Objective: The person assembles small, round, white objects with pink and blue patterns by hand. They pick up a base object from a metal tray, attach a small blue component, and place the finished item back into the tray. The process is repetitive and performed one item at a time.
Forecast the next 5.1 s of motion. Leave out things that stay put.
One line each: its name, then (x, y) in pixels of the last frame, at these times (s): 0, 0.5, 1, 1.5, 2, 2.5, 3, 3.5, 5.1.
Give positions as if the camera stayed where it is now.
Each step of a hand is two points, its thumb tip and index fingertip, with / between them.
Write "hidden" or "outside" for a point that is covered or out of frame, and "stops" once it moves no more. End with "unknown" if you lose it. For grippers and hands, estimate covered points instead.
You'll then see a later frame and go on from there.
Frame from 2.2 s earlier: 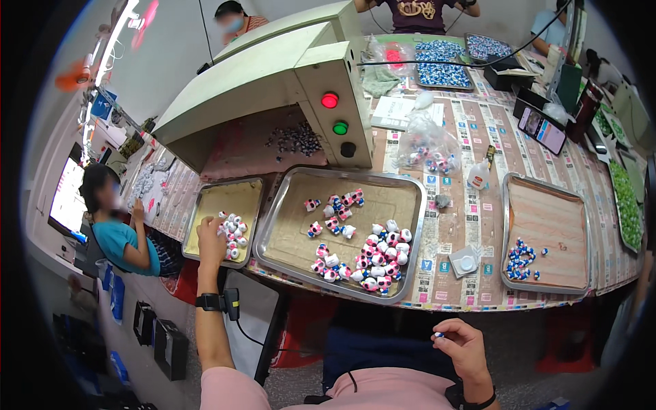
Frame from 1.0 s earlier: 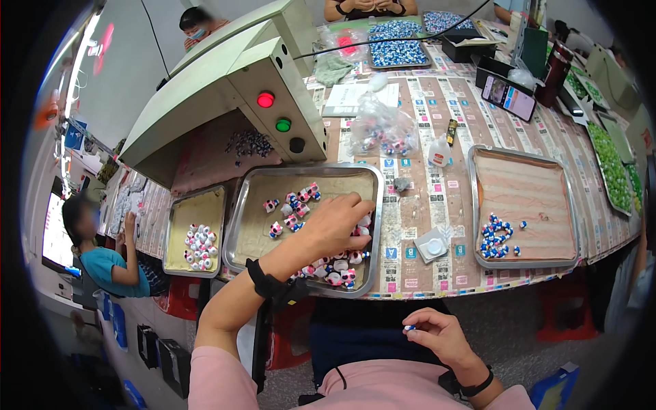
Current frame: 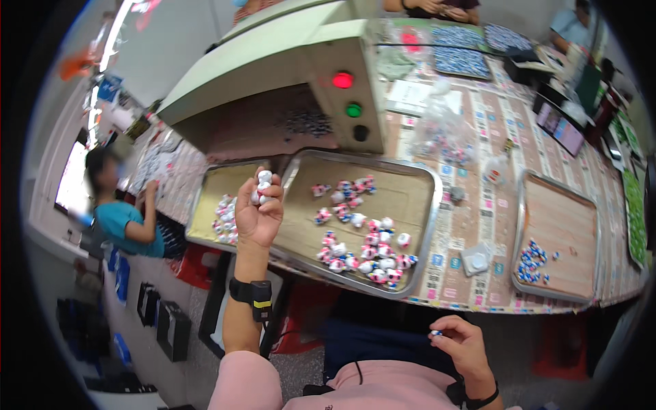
small blue figurine body: (436, 333) (424, 334) (426, 339) (436, 341) (436, 343) (437, 343) (438, 344) (431, 343) (425, 342)
handful of white and pink cat heads: (262, 188) (227, 206) hidden hidden hidden hidden hidden hidden hidden
handful of white and pink cat heads: hidden hidden (392, 233) (293, 212) (230, 198) (224, 205) hidden hidden hidden
handful of white and pink cat heads: hidden hidden hidden hidden hidden hidden (365, 253) (389, 270) hidden
left hand: (249, 178)/(260, 167) (222, 205)/(224, 199) (366, 232)/(384, 222) (384, 244)/(401, 240) (236, 202)/(228, 189) (223, 205)/(222, 191) (372, 239)/(377, 235) (388, 275)/(393, 263) (311, 238)/(303, 214)

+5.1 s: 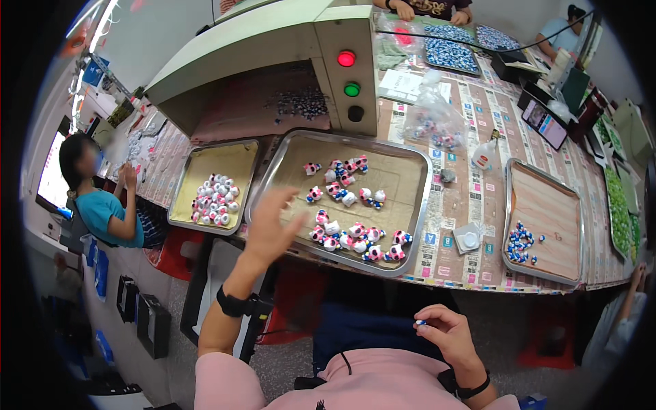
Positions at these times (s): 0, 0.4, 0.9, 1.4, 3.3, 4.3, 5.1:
small blue figurine body: (420, 323) (427, 322) (430, 320) (426, 319) hidden (422, 315) (404, 313)
left hand: (302, 218)/(295, 192) (350, 215)/(354, 183) (335, 197)/(348, 170) (335, 247)/(341, 228) (291, 219)/(297, 194) (237, 222)/(226, 210) (249, 207)/(248, 186)

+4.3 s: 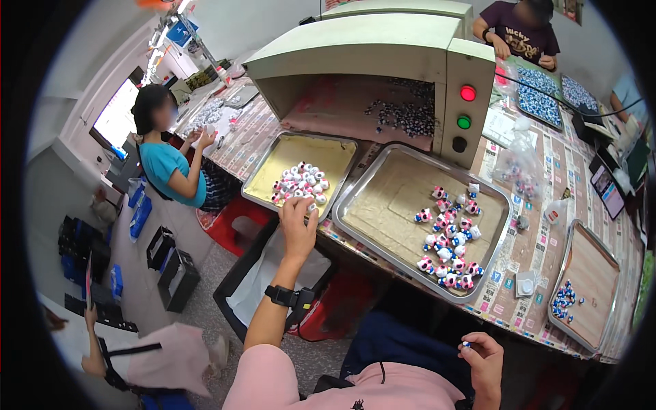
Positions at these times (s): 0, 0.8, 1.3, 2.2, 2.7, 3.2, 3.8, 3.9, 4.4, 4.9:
small blue figurine body: (465, 344) (452, 339) (457, 337) (540, 328) (548, 313) (539, 310) (533, 311) (533, 311) (534, 301) (530, 289)
white and pink cat head: hidden hidden hidden hidden hidden hidden (454, 279) (456, 283) (479, 324) (479, 331)
white and pink cat head: hidden hidden hidden hidden hidden hidden (452, 302) (454, 306) (469, 337) (464, 343)
white and pink cat head: hidden hidden hidden hidden hidden hidden (437, 304) (439, 307) (453, 335) (457, 330)
left hand: (317, 215)/(309, 200) (333, 204)/(337, 184) (329, 201)/(330, 181) (317, 177)/(324, 162) (304, 172)/(305, 155) (289, 163)/(298, 162) (441, 269)/(462, 268) (445, 273)/(465, 273) (472, 321)/(481, 313) (473, 328)/(481, 322)
right hand: (463, 351)/(467, 341) (450, 345)/(453, 334) (454, 342)/(458, 331) (537, 333)/(543, 321) (543, 322)/(551, 312) (536, 316)/(542, 305) (532, 318)/(539, 305) (532, 317)/(538, 305) (533, 308)/(538, 297) (532, 295)/(535, 285)

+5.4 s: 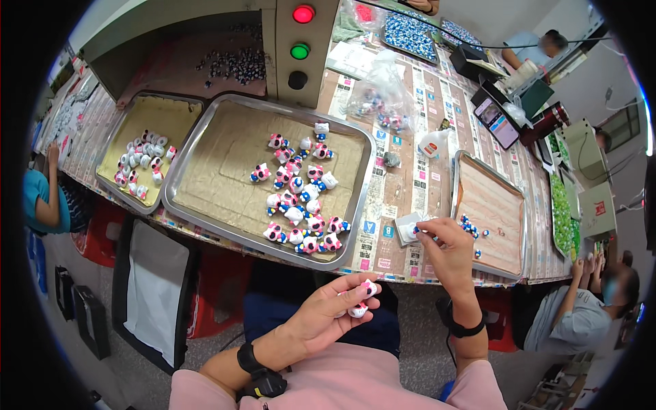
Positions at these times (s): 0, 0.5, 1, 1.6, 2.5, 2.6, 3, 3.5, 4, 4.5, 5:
small blue figurine body: (417, 231) (419, 232) (394, 281) (384, 290) (346, 292) (298, 246) (234, 209) (247, 204) (261, 199) stops
small blue figurine body: hidden hidden hidden hidden hidden hidden hidden (475, 246) (428, 253) (420, 238) (415, 233)
white and pink cat head: (368, 288) (378, 283) (378, 280) (378, 286) (338, 284) (293, 239) (241, 200) (254, 191) stops
white and pink cat head: (358, 310) (368, 305) (368, 302) (367, 307) (302, 285) (258, 245) (287, 265) (328, 290) (364, 288) (368, 292) (374, 290)
white and pink cat head: (346, 298) (350, 294) (353, 290) (353, 290) (294, 292) (250, 254) (205, 202) (318, 282) (343, 289) (346, 297) (351, 293)
left hand: (362, 289)/(375, 279) (368, 283)/(381, 275) (369, 280)/(381, 270) (372, 287)/(376, 279) (333, 284)/(335, 268) (287, 248)/(289, 233) (223, 209)/(224, 192) (328, 295)/(319, 273) (354, 280)/(366, 275) (361, 290)/(374, 278) (365, 287)/(379, 278)
right hand: (421, 235)/(422, 226) (426, 237)/(426, 229) (404, 288)/(404, 273) (392, 296)/(395, 285) (383, 315)/(391, 295) (403, 302)/(410, 286) (487, 261)/(489, 252) (478, 250)/(477, 242) (432, 258)/(434, 247) (426, 245)/(428, 236) (420, 236)/(421, 230)

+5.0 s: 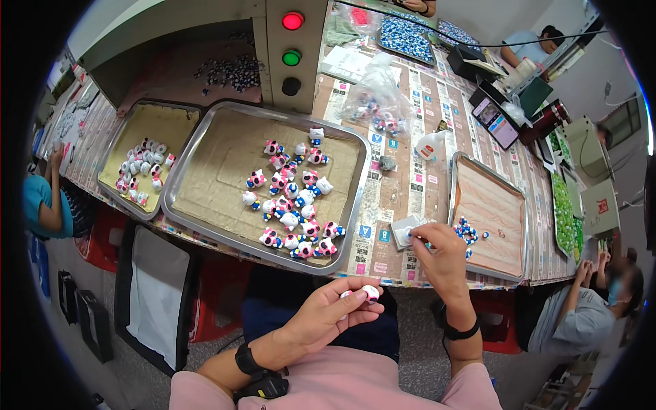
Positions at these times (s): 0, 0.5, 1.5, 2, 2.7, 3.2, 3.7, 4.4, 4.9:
small blue figurine body: (412, 237) (402, 273) (375, 298) (249, 225) stops
small blue figurine body: hidden hidden hidden hidden (470, 236) (427, 264) (416, 239) (404, 261) (380, 298)
white and pink cat head: (370, 294) (377, 287) (364, 297) (238, 220) stops
white and pink cat head: (346, 297) (353, 291) (335, 294) (215, 221) (357, 299) (371, 296) (373, 306) (370, 296) (369, 297)
left hand: (361, 291)/(375, 283) (369, 287)/(379, 277) (355, 290)/(362, 279) (230, 218)/(233, 201) (356, 304)/(364, 291) (364, 300)/(374, 285) (367, 305)/(380, 297) (365, 297)/(375, 284) (365, 299)/(373, 286)
right hand: (417, 240)/(417, 233) (407, 278)/(410, 268) (383, 313)/(388, 287) (477, 264)/(481, 250) (472, 242)/(475, 232) (432, 269)/(433, 256) (421, 246)/(423, 236) (412, 270)/(412, 258) (388, 304)/(387, 292)

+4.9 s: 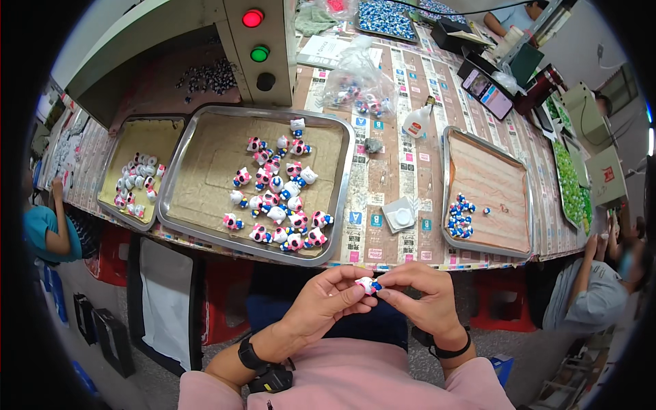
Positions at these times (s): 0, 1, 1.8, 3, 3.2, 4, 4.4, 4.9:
small blue figurine body: (376, 286) (221, 207) (243, 203) stops
small blue figurine body: hidden hidden (480, 217) (405, 215) (407, 223) (380, 289) (357, 299) (227, 212)
white and pink cat head: (365, 285) (214, 202) (234, 197) stops
white and pink cat head: hidden hidden (333, 288) (357, 285) (357, 282) (370, 289) (345, 299) (217, 213)
left hand: (360, 288)/(369, 273) (210, 209)/(209, 196) (332, 289)/(347, 277) (351, 290)/(362, 273) (352, 286)/(364, 269) (367, 295)/(374, 277) (338, 300)/(349, 283) (201, 210)/(196, 197)
right hand: (384, 292)/(382, 279) (465, 253)/(467, 245) (481, 223)/(479, 210) (411, 219)/(410, 210) (413, 231)/(412, 220) (387, 294)/(384, 282) (367, 318)/(360, 294) (372, 297)/(368, 285)

